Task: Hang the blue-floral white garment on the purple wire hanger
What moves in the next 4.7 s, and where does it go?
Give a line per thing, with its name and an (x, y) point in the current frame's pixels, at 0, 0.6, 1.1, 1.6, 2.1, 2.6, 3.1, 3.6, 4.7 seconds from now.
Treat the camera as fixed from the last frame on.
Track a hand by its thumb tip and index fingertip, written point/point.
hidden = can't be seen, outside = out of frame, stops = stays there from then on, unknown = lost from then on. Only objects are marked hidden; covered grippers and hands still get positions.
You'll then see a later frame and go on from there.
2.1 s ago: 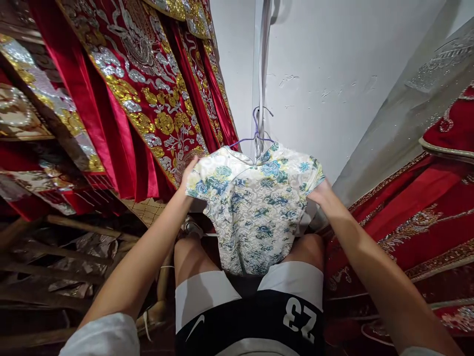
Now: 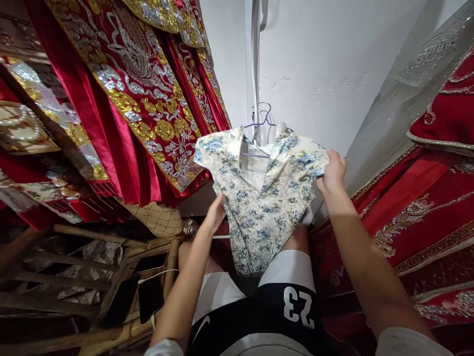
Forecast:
blue-floral white garment: (259, 198) (254, 210) (253, 209) (251, 209) (257, 205) (260, 195) (262, 203) (250, 200) (261, 214)
purple wire hanger: (258, 138) (259, 154) stops
left hand: (224, 193)/(232, 195) (253, 233)/(250, 223) (253, 238)/(251, 226) (244, 235)/(241, 226) (259, 229)/(258, 225) (270, 236)/(270, 240) (264, 154)/(265, 156) unknown
right hand: (326, 149)/(324, 156) (272, 219)/(271, 226) (261, 222)/(262, 227) (259, 225)/(263, 234) (254, 223)/(258, 231) (267, 148)/(269, 156) (264, 158)/(268, 165) (263, 213)/(267, 220) (269, 170)/(268, 165)

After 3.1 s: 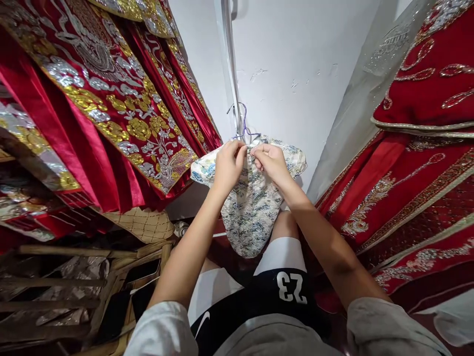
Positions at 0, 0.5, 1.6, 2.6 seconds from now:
blue-floral white garment: (250, 196) (238, 195) (251, 207) (244, 196)
right hand: (248, 151)/(252, 158) (253, 206)/(256, 212) (254, 163)/(254, 159) (273, 168)/(272, 168)

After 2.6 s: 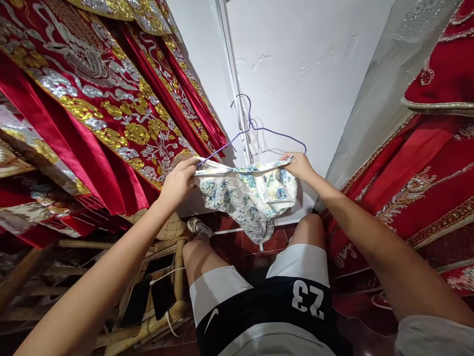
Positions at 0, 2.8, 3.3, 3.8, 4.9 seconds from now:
purple wire hanger: (253, 144) hidden hidden (232, 145) (232, 145)
right hand: (279, 166)/(279, 165) (275, 229)/(246, 209) (274, 224)/(255, 223) (256, 217)/(259, 228) (255, 223)/(257, 233)

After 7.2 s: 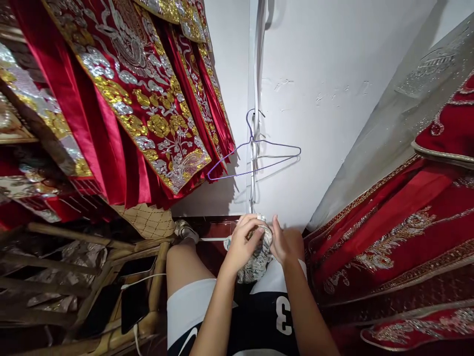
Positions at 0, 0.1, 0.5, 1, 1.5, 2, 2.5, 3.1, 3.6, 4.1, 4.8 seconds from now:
blue-floral white garment: (256, 257) (250, 256) (253, 227) (253, 217) (251, 218) (247, 226) (245, 227) (252, 226) (252, 222) (255, 221) (258, 204)
purple wire hanger: (254, 153) (254, 153) (254, 153) (254, 153) (254, 153) (254, 153) (254, 153) (254, 153) (270, 159) (268, 160) (253, 151)
left hand: (264, 228)/(268, 230) (257, 223)/(261, 225) (237, 235)/(238, 235) (206, 191)/(208, 189) (198, 187)/(206, 188) (209, 176)/(215, 178) (191, 187)/(194, 191) (205, 174)/(211, 176) (218, 166)/(221, 169) (219, 164)/(224, 165) (210, 148)/(212, 151)
right hand: (266, 216)/(252, 226) (254, 226)/(247, 228) (263, 175)/(256, 165) (276, 179)/(275, 182) (278, 184)/(276, 179) (274, 186)/(273, 182) (273, 185)/(271, 179) (277, 187)/(275, 190) (275, 188)/(278, 194) (273, 189)/(272, 192) (298, 163)/(299, 169)

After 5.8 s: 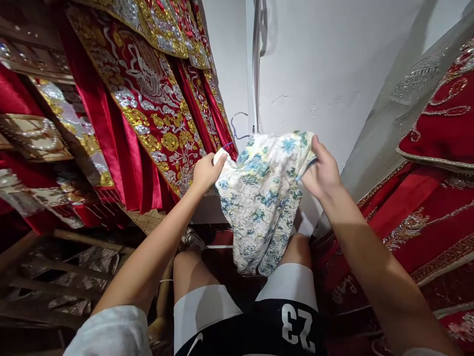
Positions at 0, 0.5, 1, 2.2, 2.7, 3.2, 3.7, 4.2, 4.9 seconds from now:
blue-floral white garment: (263, 198) (198, 265) (251, 207) (254, 213) (252, 214) (257, 207) (261, 209) (249, 201) (265, 251)
purple wire hanger: (237, 140) (204, 213) (274, 160) (261, 163) stops
right hand: (309, 141)/(281, 150) (257, 210)/(244, 181) (298, 183)/(303, 168) (264, 235)/(275, 247) (268, 233)/(267, 248) (262, 202)/(263, 212) (261, 167)/(258, 180) (258, 207)/(257, 218) (269, 236)/(267, 250)

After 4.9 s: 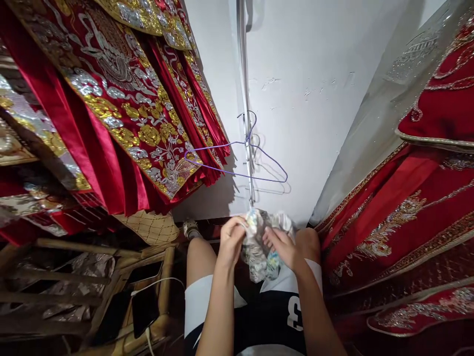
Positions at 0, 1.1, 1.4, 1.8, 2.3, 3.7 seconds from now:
blue-floral white garment: (261, 245) (245, 215) (248, 210) (241, 207) (258, 214) hidden
purple wire hanger: (243, 158) (243, 158) (243, 158) (243, 158) (260, 159) hidden
left hand: (246, 227)/(247, 230) (209, 191)/(205, 194) (203, 184)/(201, 186) (198, 173)/(197, 172) (221, 161)/(230, 160) (218, 154)/(216, 156)
right hand: (265, 230)/(264, 244) (279, 185)/(273, 184) (278, 190)/(271, 186) (274, 192)/(269, 188) (296, 186)/(289, 163) unknown

